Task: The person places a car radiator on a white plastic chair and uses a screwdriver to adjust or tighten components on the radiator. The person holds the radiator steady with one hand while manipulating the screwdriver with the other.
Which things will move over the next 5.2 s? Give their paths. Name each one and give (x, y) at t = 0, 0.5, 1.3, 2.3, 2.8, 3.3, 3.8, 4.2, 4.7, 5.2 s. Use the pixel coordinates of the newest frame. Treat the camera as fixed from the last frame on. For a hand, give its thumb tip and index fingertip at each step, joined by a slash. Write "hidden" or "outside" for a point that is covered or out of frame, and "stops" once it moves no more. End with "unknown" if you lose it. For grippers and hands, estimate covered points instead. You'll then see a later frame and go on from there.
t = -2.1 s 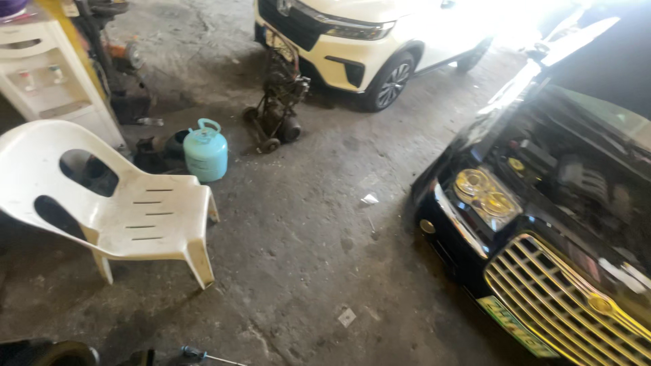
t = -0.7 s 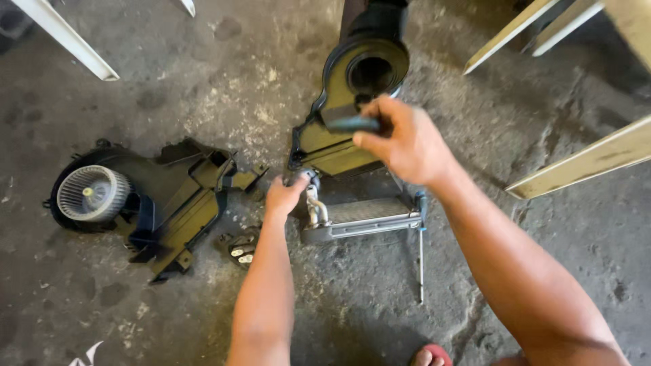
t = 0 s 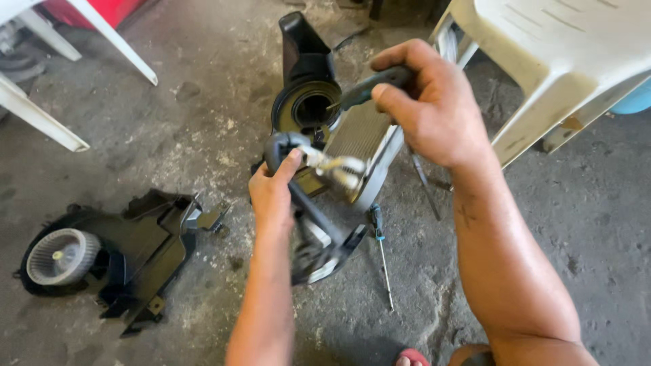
finned metal radiator core with black hose: (351, 158) (290, 75) (263, 63) outside outside outside outside outside (649, 56) outside
blue-and-black T-handle screwdriver: (381, 86) (357, 119) (350, 118) (625, 96) outside outside outside outside outside outside
left hand: (298, 154)/(296, 153) (276, 150)/(254, 130) (274, 160)/(250, 146) (554, 60)/(520, 48) outside/(635, 29) (618, 39)/(598, 58) (631, 78)/(636, 62) (610, 86)/(607, 73) (610, 90)/(607, 70) (634, 74)/(647, 46)
right hand: (374, 92)/(376, 69) (351, 109)/(364, 106) (339, 106)/(350, 107) (627, 72)/(624, 76) outside outside outside outside outside outside

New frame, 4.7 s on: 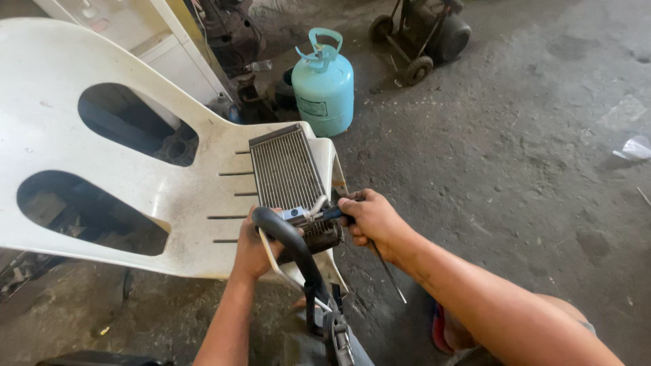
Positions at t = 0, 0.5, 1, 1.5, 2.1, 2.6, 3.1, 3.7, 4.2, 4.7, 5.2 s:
finned metal radiator core with black hose: (291, 191) (295, 183) (290, 174) (291, 169) (293, 186) (293, 190) (288, 202) (286, 203) stops
blue-and-black T-handle screwdriver: (343, 211) (348, 206) (351, 200) (345, 196) (334, 203) (348, 201) (337, 206) (429, 182) (420, 197) (391, 190) (370, 166)
left hand: (298, 235)/(282, 217) (296, 214)/(281, 193) (308, 220)/(303, 212) (269, 207)/(291, 184) (304, 141)/(289, 116) (306, 143)/(290, 117) (297, 152)/(282, 126) (295, 152)/(282, 129) stops
right hand: (341, 199)/(344, 200) (346, 203)/(347, 216) (338, 192)/(369, 196) (336, 189)/(373, 194) (330, 189)/(366, 197) (329, 199)/(363, 197) (320, 201)/(353, 207) (410, 180)/(430, 173) (421, 186)/(421, 186) (389, 181)/(391, 182) (364, 157)/(369, 159)

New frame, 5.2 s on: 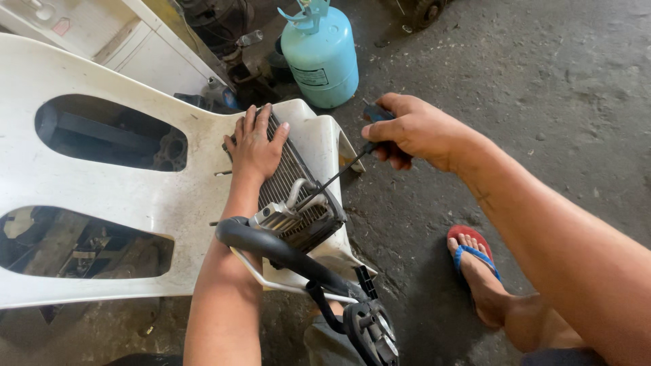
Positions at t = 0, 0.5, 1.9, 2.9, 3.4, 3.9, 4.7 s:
finned metal radiator core with black hose: (284, 186) (284, 184) (286, 177) (288, 178) (287, 179) (285, 177) (284, 166)
right hand: (367, 133)/(373, 133) (370, 141)/(379, 147) (364, 124)/(377, 125) (354, 113)/(373, 108) (368, 95)/(388, 104) (441, 101)/(400, 116) (419, 112)/(395, 127)

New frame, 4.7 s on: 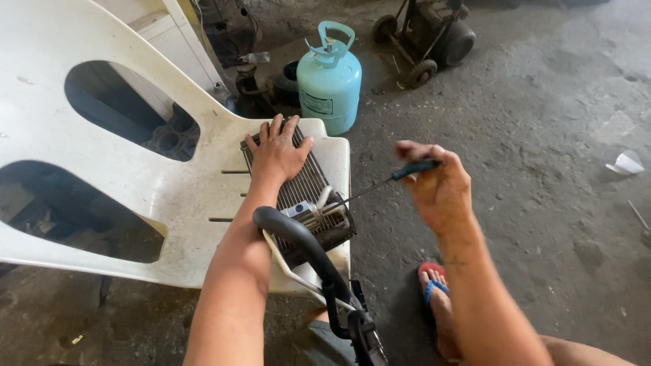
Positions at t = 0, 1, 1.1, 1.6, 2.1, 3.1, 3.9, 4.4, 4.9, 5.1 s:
finned metal radiator core with black hose: (301, 187) (329, 186) (335, 184) (340, 188) (345, 188) stops
blue-and-black T-handle screwdriver: (409, 170) (421, 230) (422, 236) (422, 254) (420, 266) (425, 286) (428, 275) (430, 278) (428, 280) (425, 270)
left hand: (312, 144)/(295, 119) (269, 206)/(298, 181) (265, 205)/(297, 183) (249, 185)/(308, 192) (255, 172)/(309, 190) (267, 166)/(314, 188) stops
right hand: (443, 152)/(420, 163) (425, 232)/(417, 225) (421, 252)/(418, 231) (420, 277)/(397, 251) (440, 282)/(447, 233) (417, 303)/(419, 284) (420, 281)/(407, 260) (433, 267)/(403, 259) (414, 292)/(392, 260) (420, 282)/(422, 236)

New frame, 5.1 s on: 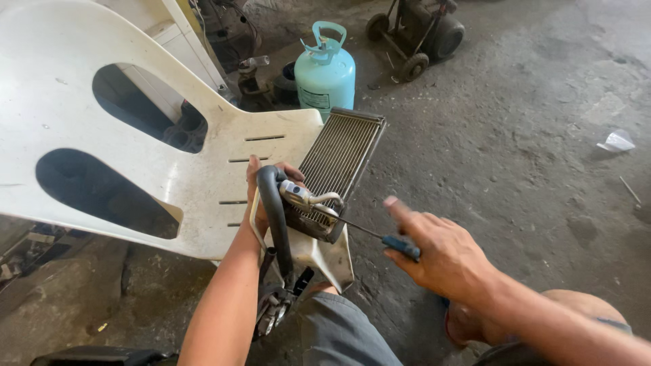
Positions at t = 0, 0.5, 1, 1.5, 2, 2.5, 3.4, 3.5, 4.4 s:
blue-and-black T-handle screwdriver: (397, 244) (397, 251) (396, 245) (401, 247) (399, 240) (400, 230) (393, 240) (394, 241) (371, 247)
right hand: (393, 255)/(394, 213) (400, 264)/(383, 230) (431, 240)/(391, 242) (396, 265)/(380, 226) (402, 255)/(413, 219) (430, 229)/(418, 221) (402, 226)/(388, 228) (399, 234)/(390, 227) (377, 266)/(362, 237)

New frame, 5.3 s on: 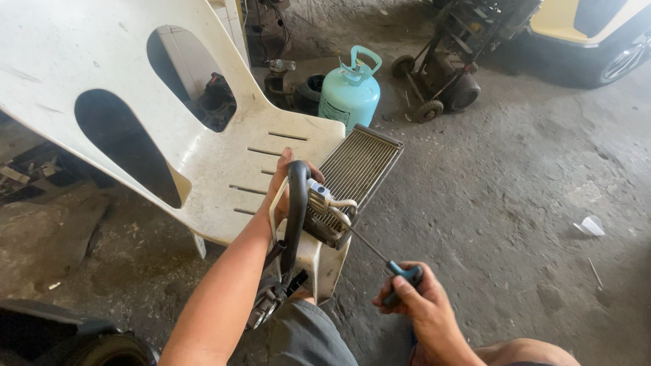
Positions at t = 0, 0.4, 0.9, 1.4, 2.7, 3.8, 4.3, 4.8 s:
finned metal radiator core with black hose: (349, 183) (349, 184) (348, 181) (349, 180) (356, 186) (369, 185) stops
blue-and-black T-handle screwdriver: (400, 272) (413, 259) (405, 252) (414, 255) (423, 260) (418, 245) (414, 262) (410, 253)
left hand: (283, 148)/(318, 178) (283, 150)/(318, 179) (281, 148)/(317, 176) (281, 148)/(316, 174) (301, 149)/(324, 174) (350, 225)/(357, 216) (348, 225)/(351, 216) (344, 224)/(349, 215)
right hand: (400, 276)/(396, 270) (420, 256)/(412, 263) (407, 262)/(406, 250) (438, 268)/(435, 259) (440, 277)/(422, 255) (431, 269)/(408, 246) (424, 277)/(417, 246) (423, 264)/(416, 234)

